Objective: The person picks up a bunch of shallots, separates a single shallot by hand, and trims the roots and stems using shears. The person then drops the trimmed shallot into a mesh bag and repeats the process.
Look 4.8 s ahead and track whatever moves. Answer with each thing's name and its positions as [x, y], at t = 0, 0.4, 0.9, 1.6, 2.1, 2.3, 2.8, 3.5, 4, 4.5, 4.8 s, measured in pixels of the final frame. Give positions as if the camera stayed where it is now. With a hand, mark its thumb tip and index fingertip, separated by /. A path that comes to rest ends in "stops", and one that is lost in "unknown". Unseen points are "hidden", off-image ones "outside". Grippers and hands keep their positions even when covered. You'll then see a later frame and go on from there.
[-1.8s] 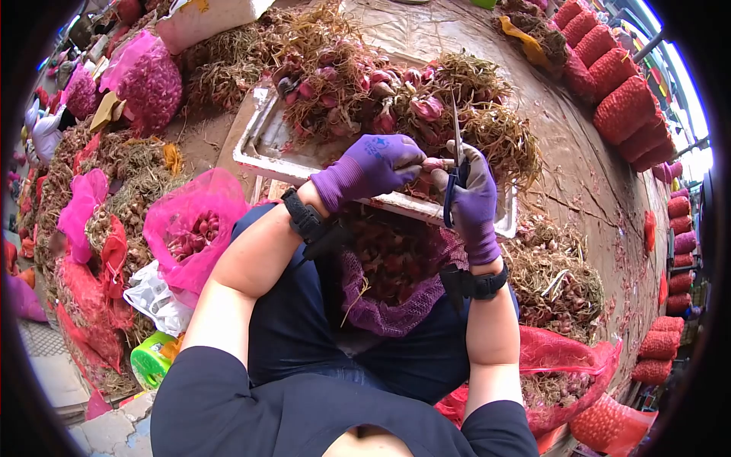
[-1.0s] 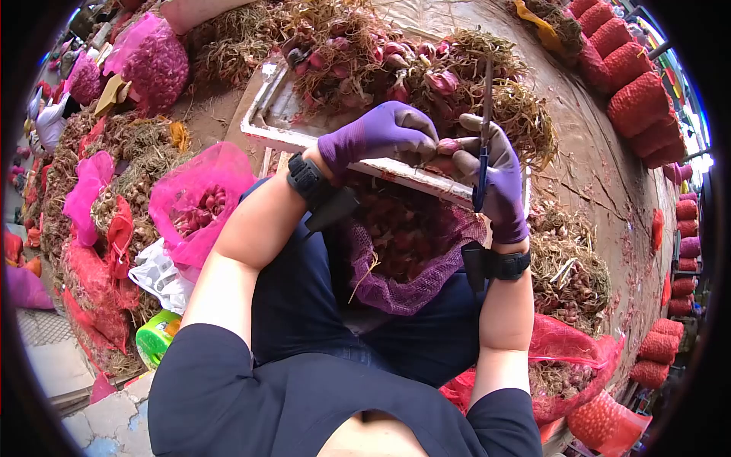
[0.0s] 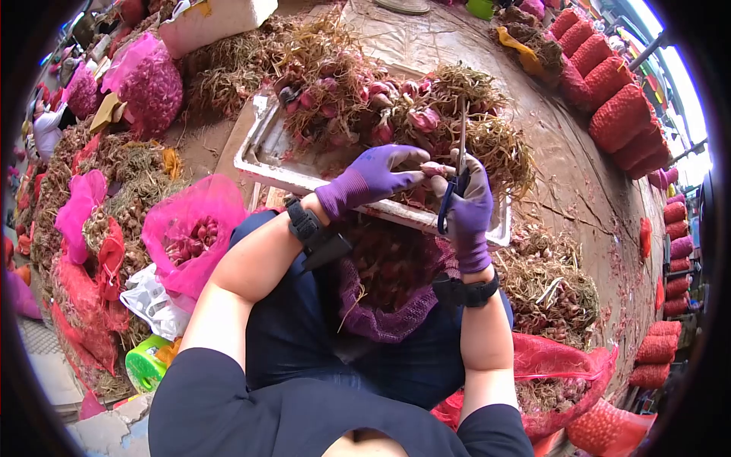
blue-handled shears: [459, 169] [460, 170] [449, 175] [409, 188] [414, 185] [446, 188] [453, 179] [459, 178] [474, 175] [481, 170] [446, 174]
small pale pink shallot: [432, 169] [429, 168] [416, 167] hidden hidden hidden hidden hidden hidden hidden hidden
small red shallot: hidden hidden hidden [381, 125] [386, 130] [400, 152] [419, 175] [422, 170] [435, 182] [437, 199] [424, 185]
left hand: [422, 175]/[429, 161] [418, 166]/[426, 161] [410, 149]/[418, 142] [373, 106]/[388, 90] [383, 113]/[397, 97] [403, 133]/[416, 118] [425, 163]/[433, 145] [426, 168]/[431, 150] [435, 177]/[440, 164] [435, 197]/[442, 195] [429, 179]/[437, 178]
right hand: [432, 177]/[450, 153] [436, 176]/[452, 156] [427, 176]/[439, 160] [416, 188]/[386, 190] [420, 186]/[393, 186] [413, 189]/[436, 161] [425, 185]/[449, 164] [434, 177]/[449, 158] [448, 177]/[464, 163] [461, 173]/[478, 156] [437, 184]/[451, 152]

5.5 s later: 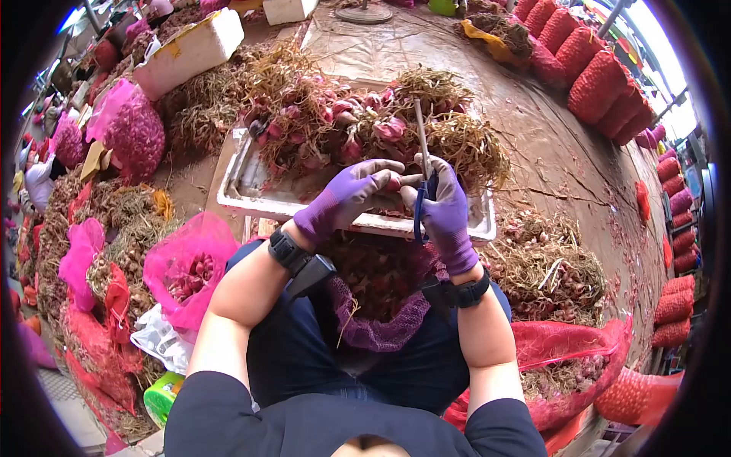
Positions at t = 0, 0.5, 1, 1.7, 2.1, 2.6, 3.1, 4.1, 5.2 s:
blue-handled shears: [427, 173] [431, 178] [450, 171] [436, 178] [455, 176] [425, 176] [414, 181] [436, 163] [410, 178]
small red shallot: [393, 182] [398, 185] [402, 176] [401, 186] [401, 180] [363, 147] [372, 154] hidden hidden
left hand: [388, 173]/[403, 169] [400, 189]/[411, 169] [394, 186]/[406, 146] [398, 203]/[410, 179] [387, 183]/[411, 171] [353, 140]/[378, 150] [357, 144]/[382, 150] [230, 205]/[227, 195] [342, 145]/[341, 147]
right hand: [404, 187]/[417, 161] [408, 189]/[418, 169] [423, 177]/[434, 163] [415, 188]/[425, 167] [433, 182]/[435, 166] [402, 180]/[413, 180] [395, 183]/[398, 192] [415, 164]/[421, 156] [404, 169]/[389, 183]

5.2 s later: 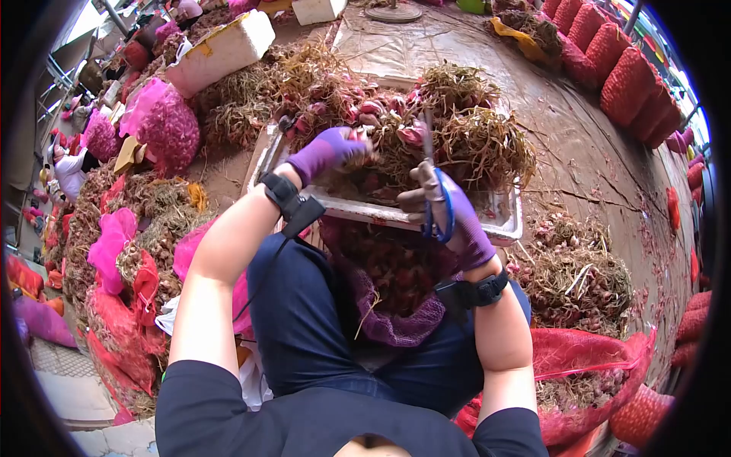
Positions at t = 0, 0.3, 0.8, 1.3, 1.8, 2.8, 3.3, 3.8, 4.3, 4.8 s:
blue-handled shears: [432, 171] [460, 164] [455, 166] [397, 176] [410, 165] [463, 158] [452, 168] [479, 162] [448, 168] [420, 179]
tied bunch of shallots: [389, 128] [398, 120] [406, 139] [390, 143] stops
large red shallot with roots: hidden hidden hidden [387, 108] [377, 109] [413, 176] [405, 175] [382, 162] [406, 171] [406, 185]
left hand: [367, 139]/[367, 141] [413, 141]/[430, 125] [397, 129]/[416, 111] [395, 96]/[387, 93] [373, 87]/[389, 92] [407, 180]/[420, 161] [413, 175]/[421, 172] [374, 149]/[390, 148] [395, 159]/[407, 155] [404, 188]/[413, 180]
right hand: [425, 162]/[413, 177] [446, 154]/[442, 167] [448, 159]/[434, 172] [416, 158]/[371, 179] [430, 149]/[386, 172] [432, 170]/[444, 152] [429, 178]/[443, 158] [454, 179]/[460, 155] [420, 180]/[431, 166] [426, 184]/[422, 166]

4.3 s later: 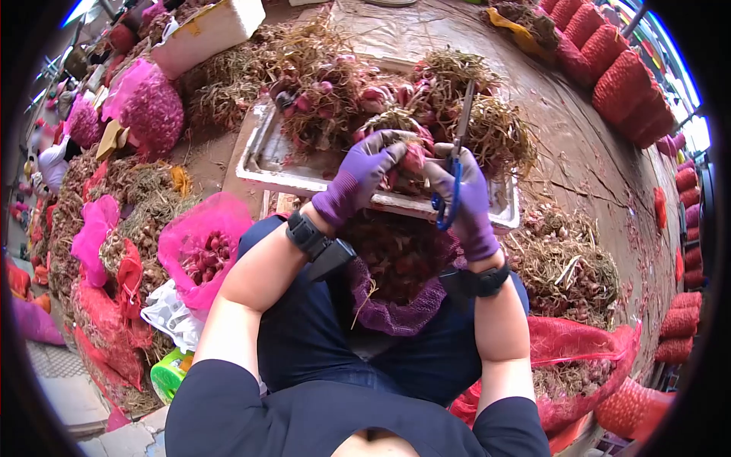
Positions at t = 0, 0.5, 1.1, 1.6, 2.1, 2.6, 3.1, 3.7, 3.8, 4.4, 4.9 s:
blue-handled shears: [456, 154] [428, 164] [465, 153] [457, 159] [466, 154] [461, 155] [450, 154] [455, 161] [453, 155] stops
large red shallot with roots: [411, 155] [409, 170] [410, 149] [425, 158] [424, 162] [421, 171] [412, 159] [410, 159] [415, 162] [427, 160] [421, 160]
left hand: [400, 143]/[411, 138] [408, 173]/[416, 165] [390, 144]/[402, 136] [411, 155]/[423, 150] [418, 160]/[431, 165] [423, 170]/[432, 164] [403, 139]/[426, 140] [404, 145]/[421, 140] [415, 159]/[428, 147] [411, 170]/[421, 153] [410, 162]/[414, 157]
right hand: [427, 166]/[436, 151] [432, 170]/[431, 151] [432, 160]/[444, 150] [438, 172]/[451, 146] [439, 164]/[452, 143] [438, 167]/[445, 146] [424, 169]/[442, 142] stops

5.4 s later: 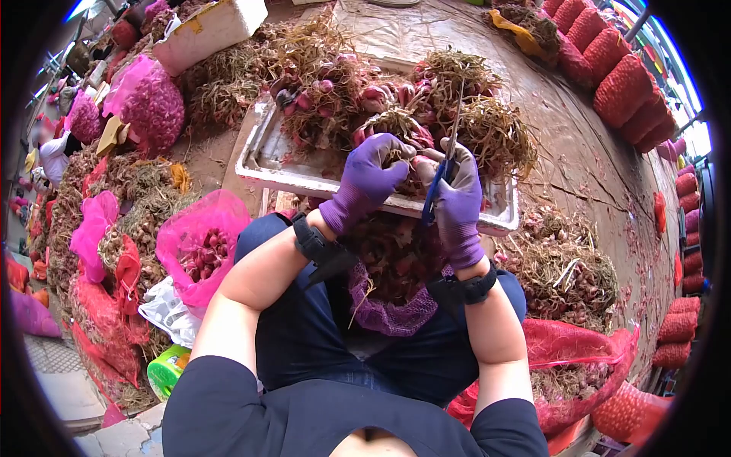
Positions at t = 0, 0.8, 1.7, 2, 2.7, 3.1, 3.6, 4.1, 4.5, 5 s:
blue-handled shears: [449, 155] [457, 163] [448, 158] [431, 169] [467, 160] [469, 152] [442, 161] [454, 184] [422, 163] [415, 173]
large red shallot with roots: [416, 161] [416, 156] [417, 159] [410, 167] [418, 168] [418, 168] [409, 164] [381, 140] [352, 113] [387, 137]
left hand: [405, 160]/[408, 153] [411, 166]/[416, 148] [404, 152]/[409, 144] [413, 158]/[411, 161] [402, 155]/[406, 130] [418, 186]/[421, 172] [421, 161]/[427, 179] [387, 115]/[401, 136] [336, 97]/[369, 104] [368, 115]/[405, 125]
right hand: [423, 165]/[443, 142] [432, 171]/[451, 143] [433, 172]/[446, 145] [429, 180]/[435, 147] [439, 170]/[456, 142] [430, 168]/[446, 140] [419, 171]/[438, 142] [427, 176]/[446, 149] [390, 193]/[425, 151] [388, 186]/[412, 164]

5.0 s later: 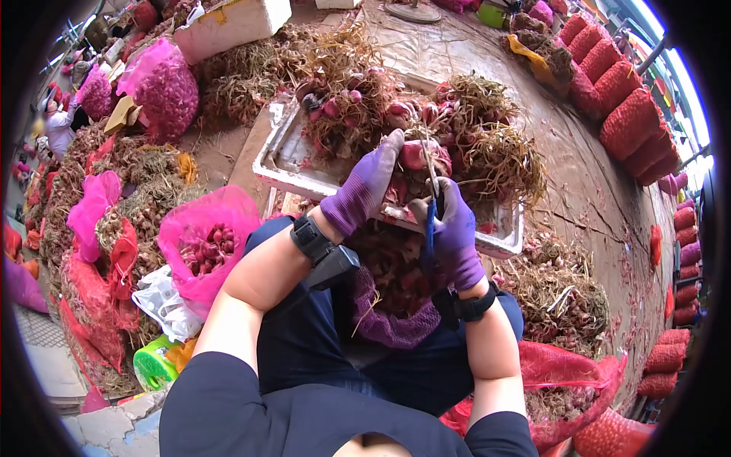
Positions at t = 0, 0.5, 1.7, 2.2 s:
blue-handled shears: [435, 192] [473, 185] [478, 185] [489, 181]
large red shallot with roots: [412, 154] [437, 175] [431, 183] [443, 192]
left hand: [398, 131]/[430, 145] [436, 170]/[449, 178] [416, 163]/[434, 181] [427, 178]/[440, 200]
right hand: [409, 202]/[432, 183] [441, 191]/[458, 168] [447, 196]/[464, 165] [467, 185]/[474, 171]

